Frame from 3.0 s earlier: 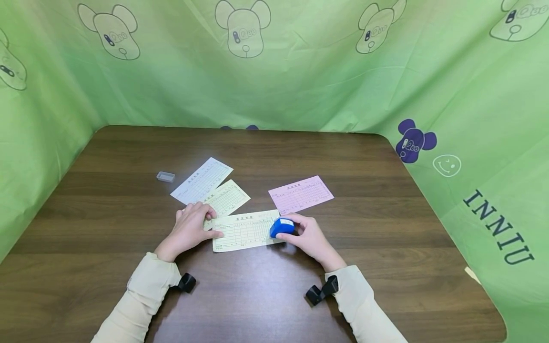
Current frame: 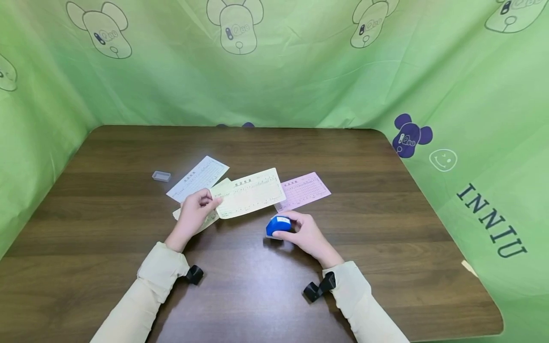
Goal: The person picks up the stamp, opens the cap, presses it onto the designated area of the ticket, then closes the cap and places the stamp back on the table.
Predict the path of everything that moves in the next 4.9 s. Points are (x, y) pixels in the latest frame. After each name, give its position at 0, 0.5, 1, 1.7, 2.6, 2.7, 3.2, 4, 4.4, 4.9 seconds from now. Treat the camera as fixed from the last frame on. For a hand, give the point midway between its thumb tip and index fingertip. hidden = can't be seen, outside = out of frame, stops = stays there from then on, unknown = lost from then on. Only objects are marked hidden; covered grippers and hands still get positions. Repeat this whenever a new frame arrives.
pale yellow ticket: (248, 193) (261, 185) (271, 181) (288, 179) (296, 187) stops
left hand: (232, 203) (246, 193) (258, 187) (279, 185) (287, 189) (286, 189) (285, 187) (283, 189) (281, 185) (267, 185)

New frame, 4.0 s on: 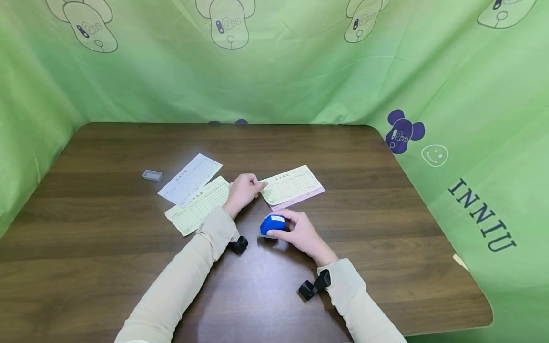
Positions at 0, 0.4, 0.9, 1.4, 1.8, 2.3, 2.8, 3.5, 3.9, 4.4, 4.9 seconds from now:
left hand: (277, 187) (275, 183) (261, 183) (227, 189) (209, 194) (196, 196) (191, 196) (185, 190) (182, 190) (181, 193) (181, 196)

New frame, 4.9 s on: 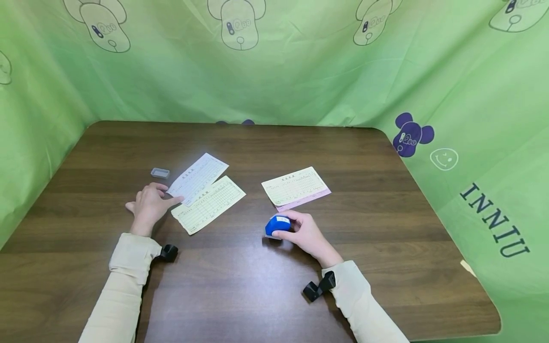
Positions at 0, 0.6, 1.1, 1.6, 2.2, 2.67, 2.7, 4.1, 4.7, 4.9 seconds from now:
white ticket: (197, 178) (196, 176) (189, 172) (190, 172) (194, 168) (200, 167) (202, 168) (230, 206) (239, 218) (240, 220)
left hand: (188, 194) (189, 197) (185, 190) (183, 186) (182, 182) (187, 183) (187, 183) (214, 211) (221, 221) (222, 223)

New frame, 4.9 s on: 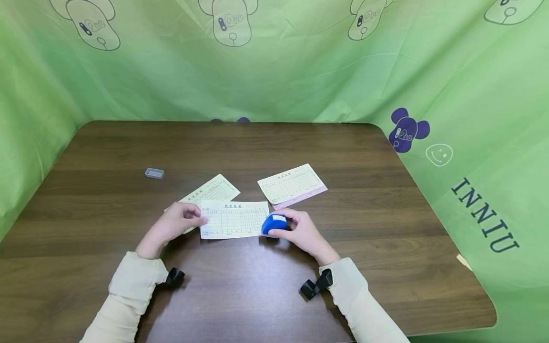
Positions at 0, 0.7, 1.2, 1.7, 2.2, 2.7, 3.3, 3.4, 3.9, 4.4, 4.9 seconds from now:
blue stamp: (274, 224) (274, 223) (275, 224) (274, 224) (274, 224) (273, 225) (270, 229) (270, 230) (270, 234) stops
white ticket: (235, 219) (241, 231) stops
left hand: (217, 223) (221, 231) (230, 230) (239, 230) (242, 233) stops
right hand: (284, 224) (284, 224) (284, 224) (284, 224) (284, 224) (283, 224) (279, 231) (278, 232) (277, 236) stops

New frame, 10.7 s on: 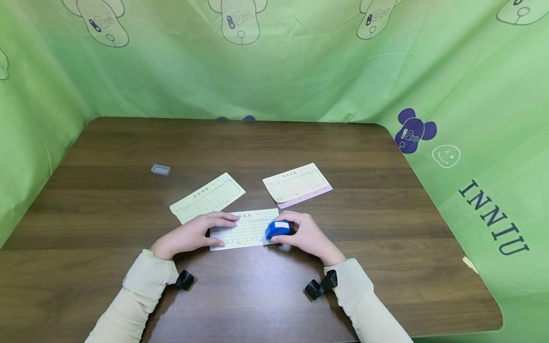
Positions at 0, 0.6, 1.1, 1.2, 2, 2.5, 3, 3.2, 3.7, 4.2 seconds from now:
white ticket: (244, 230) (244, 229) (245, 229) (245, 229) (244, 228) (243, 227) (243, 224) (242, 222) (239, 220) (237, 211)
left hand: (244, 234) (245, 235) (243, 226) (242, 223) (232, 227) (231, 228) (228, 225) (226, 223) (220, 221) (219, 216)

